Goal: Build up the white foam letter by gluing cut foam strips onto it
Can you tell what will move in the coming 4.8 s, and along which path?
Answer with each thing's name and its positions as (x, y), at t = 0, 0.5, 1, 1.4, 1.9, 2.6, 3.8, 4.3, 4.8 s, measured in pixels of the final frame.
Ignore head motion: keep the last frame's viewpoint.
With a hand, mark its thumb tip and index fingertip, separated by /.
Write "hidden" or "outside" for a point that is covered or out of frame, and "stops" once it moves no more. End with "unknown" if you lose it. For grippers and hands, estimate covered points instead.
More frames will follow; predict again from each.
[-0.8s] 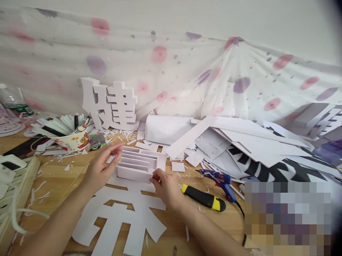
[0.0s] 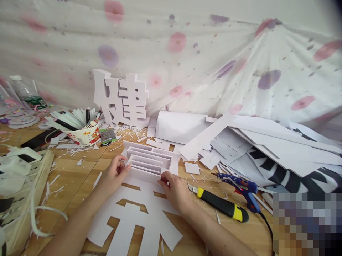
rectangular white foam piece: (144, 176) (149, 181) (157, 158) (169, 152) (169, 154) (169, 155) (169, 155) (169, 155) (173, 167)
blue hot glue gun: (242, 186) (242, 186) (242, 186) (249, 169) (220, 169) (219, 171) (213, 177) (210, 180) (217, 181)
left hand: (130, 164)/(127, 162) (149, 179)/(149, 178) (157, 153)/(154, 157) (163, 150)/(161, 154) (163, 153)/(161, 157) (163, 153)/(162, 157) (161, 153)/(161, 157) (165, 152)/(161, 158) (172, 157)/(167, 163)
right hand: (162, 181)/(160, 181) (164, 183)/(161, 182) (256, 206)/(259, 201) (241, 172)/(229, 171) (214, 172)/(209, 180) (213, 173)/(211, 182) (209, 182)/(205, 190) (207, 186)/(205, 192) (221, 187)/(213, 196)

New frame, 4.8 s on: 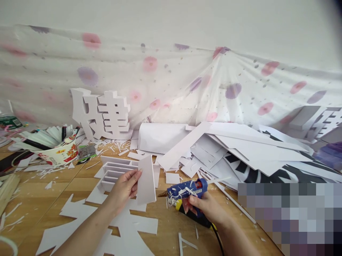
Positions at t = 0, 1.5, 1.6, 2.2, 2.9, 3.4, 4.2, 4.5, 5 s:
rectangular white foam piece: (146, 181) (147, 185) (147, 186) (149, 191) (148, 195) (149, 198) (147, 201) (143, 198) (125, 190)
blue hot glue gun: (188, 191) (187, 188) (187, 187) (188, 184) (190, 180) (192, 178) (197, 178) (214, 188) (219, 193)
left hand: (144, 170)/(142, 177) (145, 173)/(144, 180) (145, 174)/(144, 181) (147, 177)/(146, 183) (148, 179)/(147, 186) (149, 180)/(142, 190) (149, 182)/(145, 192) (145, 183)/(140, 191) (125, 186)/(120, 194)
right hand: (188, 197)/(186, 207) (185, 194)/(188, 202) (184, 192)/(188, 202) (185, 189)/(189, 200) (186, 184)/(193, 199) (188, 182)/(194, 198) (192, 182)/(194, 188) (211, 193)/(210, 191) (230, 226)/(234, 213)

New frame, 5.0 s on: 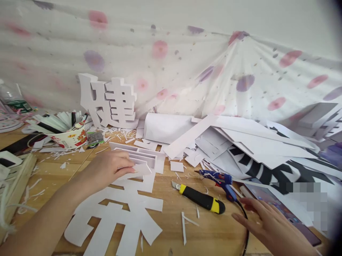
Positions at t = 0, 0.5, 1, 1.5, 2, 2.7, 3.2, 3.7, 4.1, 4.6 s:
rectangular white foam piece: (135, 171) (136, 182) (127, 177) (126, 175) stops
left hand: (136, 168)/(130, 175) (141, 180)/(137, 185) (104, 155)/(101, 160) (107, 162)/(106, 169) (107, 163)/(106, 169) (114, 165)/(107, 170) (111, 163)/(107, 171) (111, 163)/(107, 171) (111, 166)/(106, 172) (112, 163)/(107, 171)
right hand: (229, 208)/(234, 198) (151, 184)/(152, 184) (143, 179)/(143, 183) (143, 177)/(142, 181) (143, 178)/(142, 181) (144, 182)/(142, 182) (146, 180)/(140, 181) (146, 178)/(140, 179) stops

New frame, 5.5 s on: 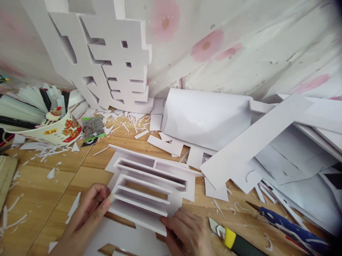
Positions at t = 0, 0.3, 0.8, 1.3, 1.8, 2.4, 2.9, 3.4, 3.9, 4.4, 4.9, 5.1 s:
rectangular white foam piece: (138, 217) (138, 216) (138, 215) (139, 215) (139, 216) (139, 215) (137, 215) (138, 215) (139, 215) (138, 211) (138, 208) (137, 208)
left hand: (110, 196)/(105, 202) (109, 194)/(105, 202) (109, 195)/(105, 201) (111, 200)/(106, 200) (111, 197)/(105, 200) (113, 197)/(106, 200) (107, 192)/(104, 201) (111, 194)/(108, 202) (106, 209)/(107, 186) (114, 202)/(103, 211) (114, 206)/(108, 212) (115, 206)/(109, 211)
right hand: (168, 222)/(160, 224) (170, 223)/(162, 225) (171, 221)/(162, 224) (172, 222)/(162, 224) (172, 224)/(169, 226) (169, 217)/(167, 226) (169, 219)/(167, 228) (169, 218)/(169, 235) (166, 221)/(168, 229) (161, 222)/(166, 230) (160, 221)/(165, 227) (160, 219)/(165, 226)

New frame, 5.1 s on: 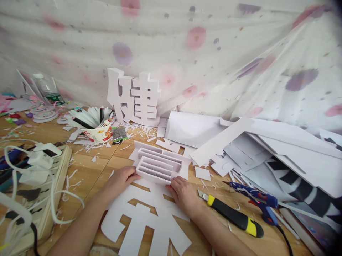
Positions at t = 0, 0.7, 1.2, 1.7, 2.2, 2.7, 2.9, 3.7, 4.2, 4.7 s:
white foam letter with raised strips: (149, 191) (149, 191) (149, 191) (149, 191) (149, 190) (149, 189) (147, 189) (144, 185) (138, 181) (141, 178)
rectangular white foam piece: (153, 178) (153, 178) (153, 178) (154, 179) (151, 177) (148, 176) (145, 176) (138, 174) (140, 170) (143, 167)
left hand: (139, 175)/(135, 179) (140, 175)/(136, 180) (139, 167)/(132, 175) (140, 167)/(132, 175) (128, 159)/(128, 165) (135, 151)/(135, 152) (127, 148)/(125, 146) (121, 143)/(119, 140) (133, 141)/(132, 143) (141, 140)/(138, 140)
right hand: (167, 185)/(170, 191) (167, 184)/(169, 191) (167, 185)/(170, 192) (167, 184)/(170, 191) (184, 181)/(185, 188) (183, 190)/(179, 178) (182, 190)/(181, 180) (185, 192)/(183, 186) (206, 175)/(195, 168) (206, 159)/(197, 149)

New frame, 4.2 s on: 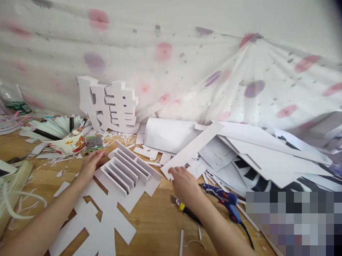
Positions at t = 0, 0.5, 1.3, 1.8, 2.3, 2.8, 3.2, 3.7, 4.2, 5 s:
white foam letter with raised strips: (108, 194) (110, 191) (103, 200) (103, 200) (103, 200) (103, 200) (103, 200) (104, 196) (104, 197) (107, 195)
rectangular white foam piece: (113, 181) (116, 178) hidden hidden (112, 181) (112, 181) (112, 181) (113, 183) (115, 185) (113, 190)
long white foam strip: (192, 150) (192, 149) (173, 137) (89, 212) (68, 185) (74, 179) (77, 175) (74, 179) stops
short white foam piece: hidden hidden hidden hidden hidden (192, 167) (192, 164) (137, 191) (125, 196) (133, 200)
left hand: (104, 151)/(104, 153) (113, 150)/(112, 149) (168, 156)/(164, 147) (111, 191)/(117, 179) (100, 167)/(97, 150) unknown
right hand: (177, 181)/(169, 173) (179, 164)/(172, 154) (135, 206)/(118, 197) (160, 172)/(149, 167) (188, 165)/(190, 152) (187, 173)/(192, 156) (188, 163)/(191, 149) (131, 204)/(142, 174) (121, 203)/(128, 182) (133, 212)/(136, 185)

